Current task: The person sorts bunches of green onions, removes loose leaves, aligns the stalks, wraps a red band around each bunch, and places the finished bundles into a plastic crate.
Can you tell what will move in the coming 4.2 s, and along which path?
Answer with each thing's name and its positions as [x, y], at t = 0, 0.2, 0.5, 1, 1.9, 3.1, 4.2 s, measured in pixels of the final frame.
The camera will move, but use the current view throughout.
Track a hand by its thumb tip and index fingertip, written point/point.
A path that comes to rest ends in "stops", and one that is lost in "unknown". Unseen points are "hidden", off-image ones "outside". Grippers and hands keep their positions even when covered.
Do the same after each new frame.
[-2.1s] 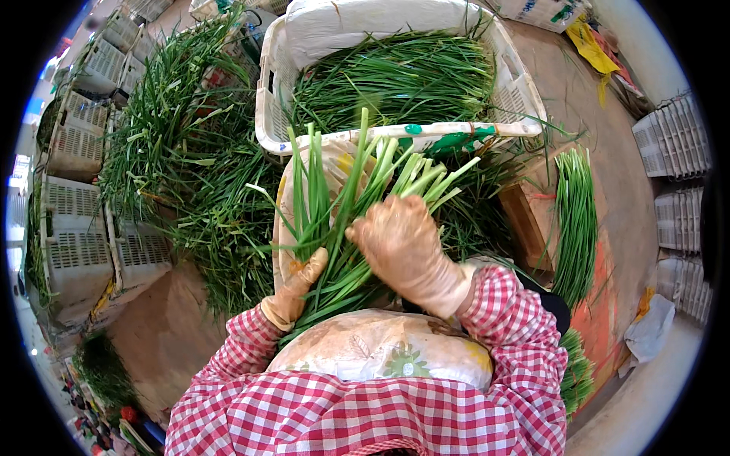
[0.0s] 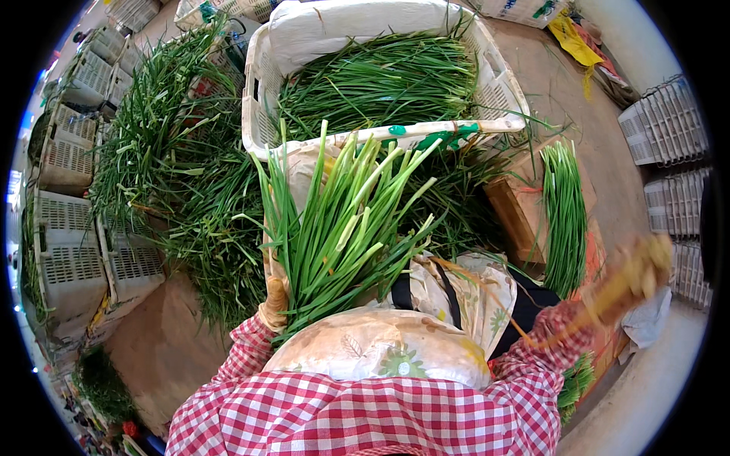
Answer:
bunch of green onions: [333, 234] [327, 233] [330, 236] [343, 238] [364, 255] [336, 234] [308, 232]
left hand: [272, 280]/[288, 233] [274, 284]/[290, 236] [280, 290]/[295, 238] [302, 312]/[318, 254] [306, 345]/[332, 284] [257, 278]/[280, 233] [240, 276]/[290, 227]
right hand: [623, 230]/[625, 224] [465, 197]/[462, 191] [501, 173]/[475, 176] [423, 175]/[431, 161] [397, 146]/[388, 135] [610, 54]/[599, 46] [450, 184]/[444, 174]

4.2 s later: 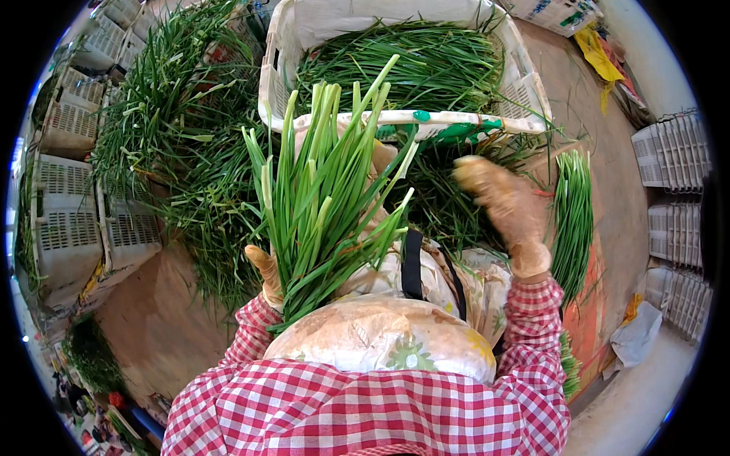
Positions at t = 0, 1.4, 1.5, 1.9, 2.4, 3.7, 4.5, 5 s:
bunch of green onions: [322, 211] [312, 199] [311, 198] [319, 207] [311, 194] [366, 202] [361, 214] [365, 225]
left hand: [245, 251]/[302, 203] [277, 252]/[302, 210] [276, 251]/[302, 210] [263, 239]/[302, 213] [249, 242]/[304, 195] [334, 279]/[306, 191] [312, 214]/[344, 152] [369, 188]/[353, 145]
right hand: [475, 178]/[469, 167] [341, 192]/[345, 185] [342, 197]/[344, 193] [497, 149]/[471, 148] [652, 153]/[623, 125] [422, 136]/[411, 97] [398, 162]/[377, 156] [391, 174]/[384, 161]

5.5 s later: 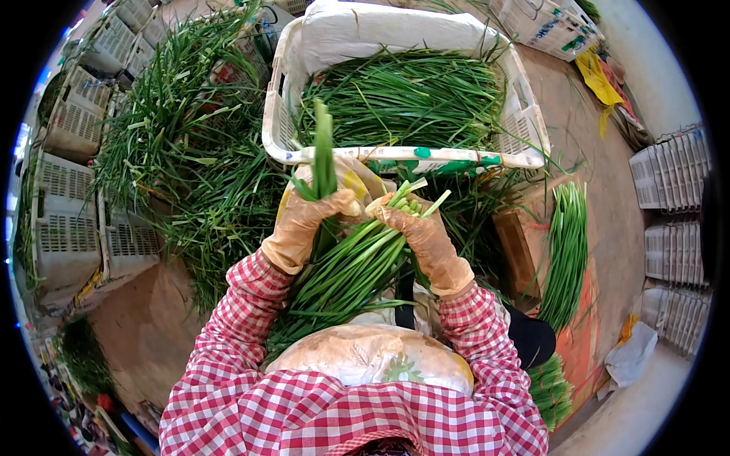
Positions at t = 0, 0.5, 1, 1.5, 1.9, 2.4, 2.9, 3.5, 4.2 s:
bunch of green onions: [351, 264] [352, 266] [351, 273] [351, 267] [361, 268] [398, 254] [398, 249] [493, 207] [548, 141]
left hand: [348, 193]/[349, 195] [385, 179]/[386, 176] [377, 244]/[369, 234] [380, 198]/[377, 190] [422, 215]/[410, 198] [414, 186]/[415, 182] [414, 191]/[421, 189] [230, 161]/[235, 162] [445, 175]/[438, 146]
right hand: [381, 212]/[376, 203] [371, 223]/[368, 206] [400, 217]/[392, 209] [412, 207]/[401, 193] [418, 199]/[415, 190] [449, 176]/[444, 165] [444, 181]/[435, 166] [647, 103]/[600, 75] [593, 8]/[585, 3]

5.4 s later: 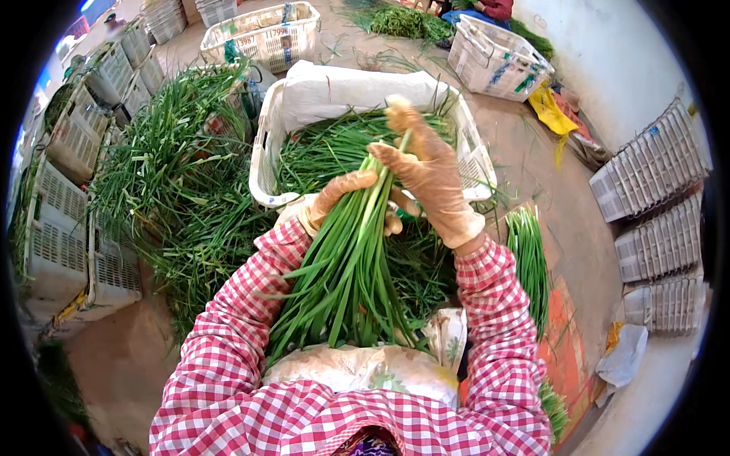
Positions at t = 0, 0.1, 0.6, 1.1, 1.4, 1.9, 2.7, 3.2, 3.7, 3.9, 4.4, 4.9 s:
bunch of green onions: [348, 245] [347, 249] [306, 209] [284, 108] [303, 139] [331, 137] [330, 162] [316, 163] [293, 170] [286, 166] [254, 131] [373, 188]
left hand: [366, 172]/[405, 198] [363, 174]/[399, 206] [329, 47]/[366, 49] outside [224, 4]/[246, 9] [263, 6]/[279, 13] [221, 62]/[240, 66] [215, 67]/[233, 69] [187, 63]/[194, 63] [167, 72]/[178, 72] [166, 24]/[179, 35] [430, 299]/[426, 294]
right hand: [379, 153]/[416, 101] [369, 159]/[385, 115] [461, 115]/[452, 89] [510, 142]/[497, 129] [521, 150]/[511, 138] [499, 187]/[479, 175] [376, 264]/[393, 219] [364, 238]/[365, 213] [414, 299]/[410, 292] [495, 328]/[484, 319] [477, 236]/[471, 236] [448, 264]/[447, 260]

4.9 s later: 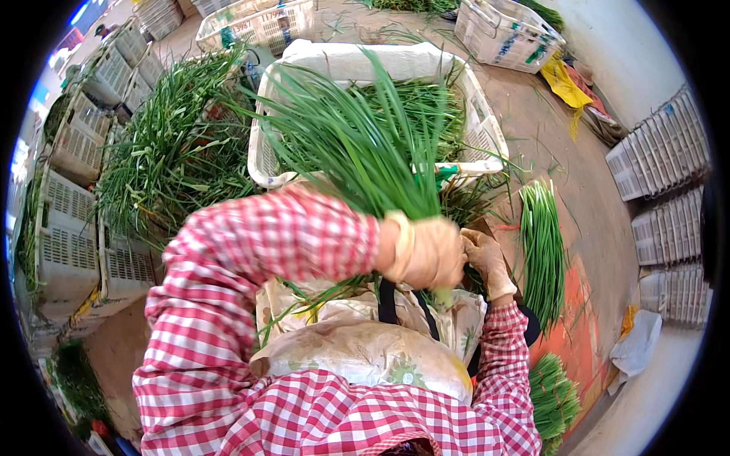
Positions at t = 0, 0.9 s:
bunch of green onions: [371, 160] [532, 184]
left hand: [438, 279]/[433, 273] [557, 183]/[570, 176]
right hand: [460, 238]/[459, 233] [470, 237]/[535, 126]

